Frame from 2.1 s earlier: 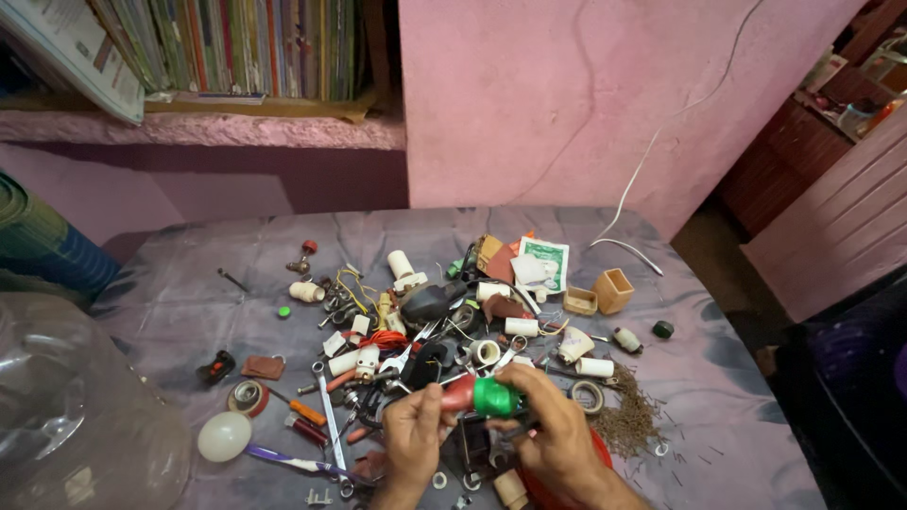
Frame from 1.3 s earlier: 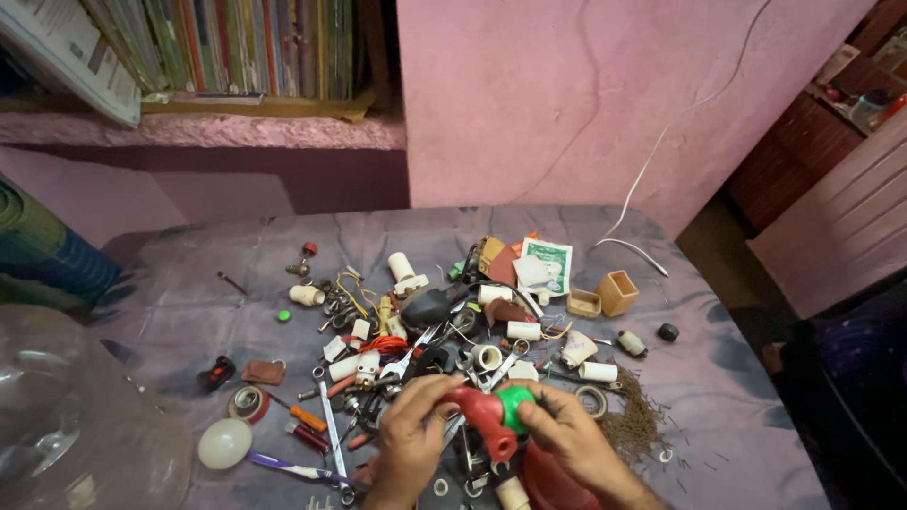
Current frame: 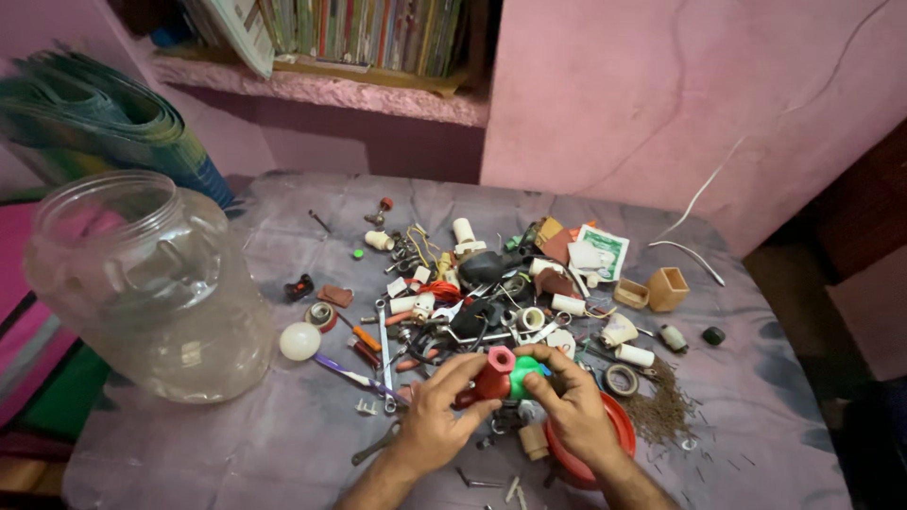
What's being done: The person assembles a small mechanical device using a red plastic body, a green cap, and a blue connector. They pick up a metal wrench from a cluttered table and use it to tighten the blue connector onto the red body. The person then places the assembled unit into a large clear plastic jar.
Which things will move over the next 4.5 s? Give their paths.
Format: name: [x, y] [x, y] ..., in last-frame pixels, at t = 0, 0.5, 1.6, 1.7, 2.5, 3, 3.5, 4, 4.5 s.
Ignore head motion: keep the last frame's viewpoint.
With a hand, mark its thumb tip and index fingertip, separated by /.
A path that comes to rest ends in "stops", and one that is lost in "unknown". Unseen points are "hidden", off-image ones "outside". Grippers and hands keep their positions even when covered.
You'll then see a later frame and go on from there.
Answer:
red plastic tap with green cap: [503, 378] [351, 275] [222, 313] stops
frosted white bulb dome: [299, 340] [299, 340] [299, 340] [299, 340] [308, 345] [404, 354] [507, 360] [504, 368] [505, 369]
left hand: [495, 405]/[488, 359] [310, 317]/[282, 281] [138, 248]/[97, 260] [142, 240]/[103, 254] [317, 375]/[299, 328] [384, 364]/[391, 334] [482, 339]/[513, 334] [500, 359]/[514, 340] [503, 365]/[518, 339]
right hand: [526, 377]/[518, 354] [530, 370]/[528, 342] [517, 376]/[517, 350] [516, 380]/[517, 351] [514, 375]/[510, 358] [527, 375]/[526, 362] [519, 389]/[520, 357] [518, 380]/[510, 374] [524, 377]/[515, 376]

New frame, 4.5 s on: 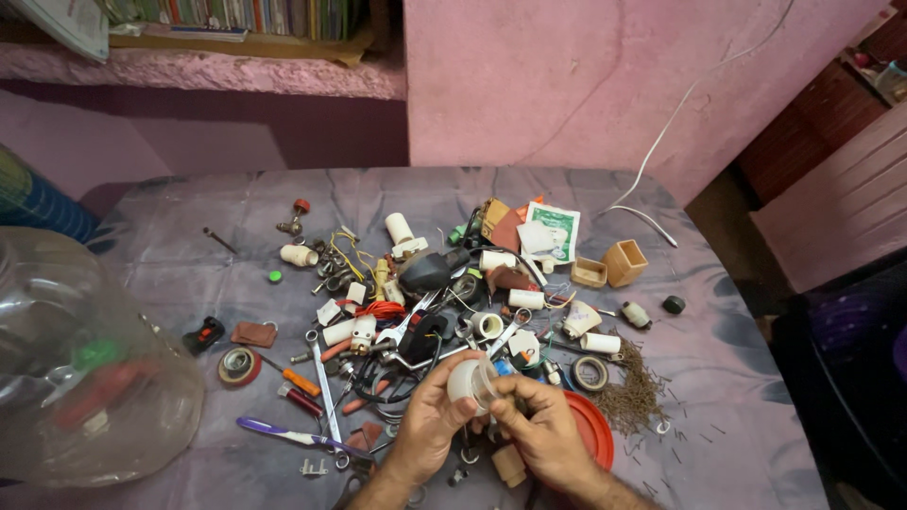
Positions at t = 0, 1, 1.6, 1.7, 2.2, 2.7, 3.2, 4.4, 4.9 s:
frosted white bulb dome: [469, 384] [454, 386] [457, 371] [464, 377] [470, 385] [455, 391] [459, 394] [448, 391] [460, 386]
translucent plastic ring insert: [485, 382] [523, 372] [497, 383] [493, 391] [487, 388] [466, 403] [468, 406] [450, 393] [462, 388]
left hand: [469, 402]/[480, 358] [462, 402]/[460, 350] [471, 406]/[454, 342] [476, 413]/[461, 346] [480, 410]/[473, 353] [471, 398]/[465, 365] [467, 394]/[469, 371] [459, 389]/[461, 367] [432, 372]/[470, 356]
right hand: [493, 402]/[482, 399] [535, 377]/[519, 393] [506, 400]/[501, 395] [501, 404]/[496, 394] [508, 394]/[491, 408] [485, 415]/[480, 401] [482, 419]/[489, 421] [524, 366]/[514, 354] [562, 332]/[587, 309]

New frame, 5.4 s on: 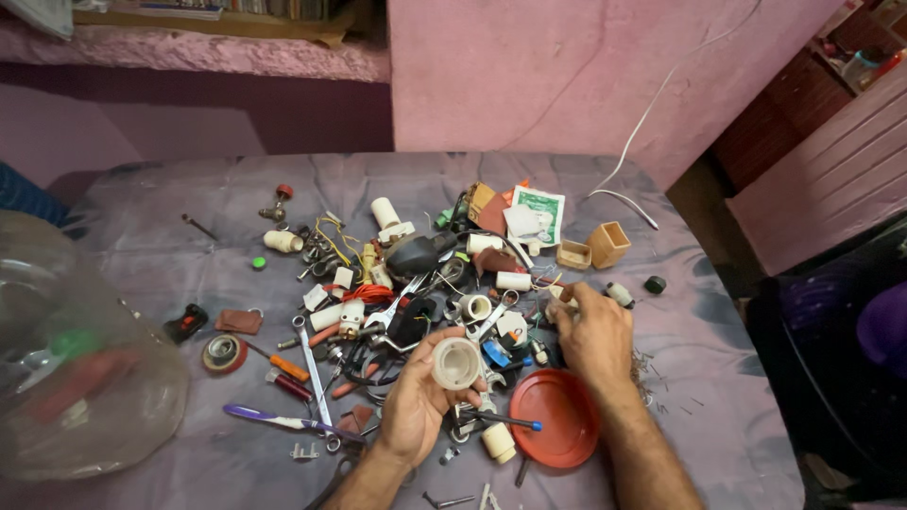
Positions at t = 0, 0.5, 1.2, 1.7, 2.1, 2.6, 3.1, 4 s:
frosted white bulb dome: [455, 363] [455, 359] [458, 359] [461, 363] [457, 359] [461, 352] [428, 344] [397, 333]
white plastic bulb housing: [563, 305] [508, 347] [492, 362] [496, 361] [491, 362] [475, 380] [445, 361] [415, 331]
left hand: [427, 355]/[461, 334] [443, 361]/[454, 328] [469, 380]/[457, 332] [475, 387]/[462, 333] [466, 386]/[449, 328] [487, 405]/[450, 328] [443, 384]/[430, 323] [421, 333]/[417, 309]
right hand: [553, 309]/[565, 296] [509, 365]/[523, 323] [494, 387]/[484, 346] [493, 380]/[489, 343] [490, 380]/[485, 342] [490, 369]/[483, 341] [522, 349]/[515, 328] [223, 376]/[215, 373]

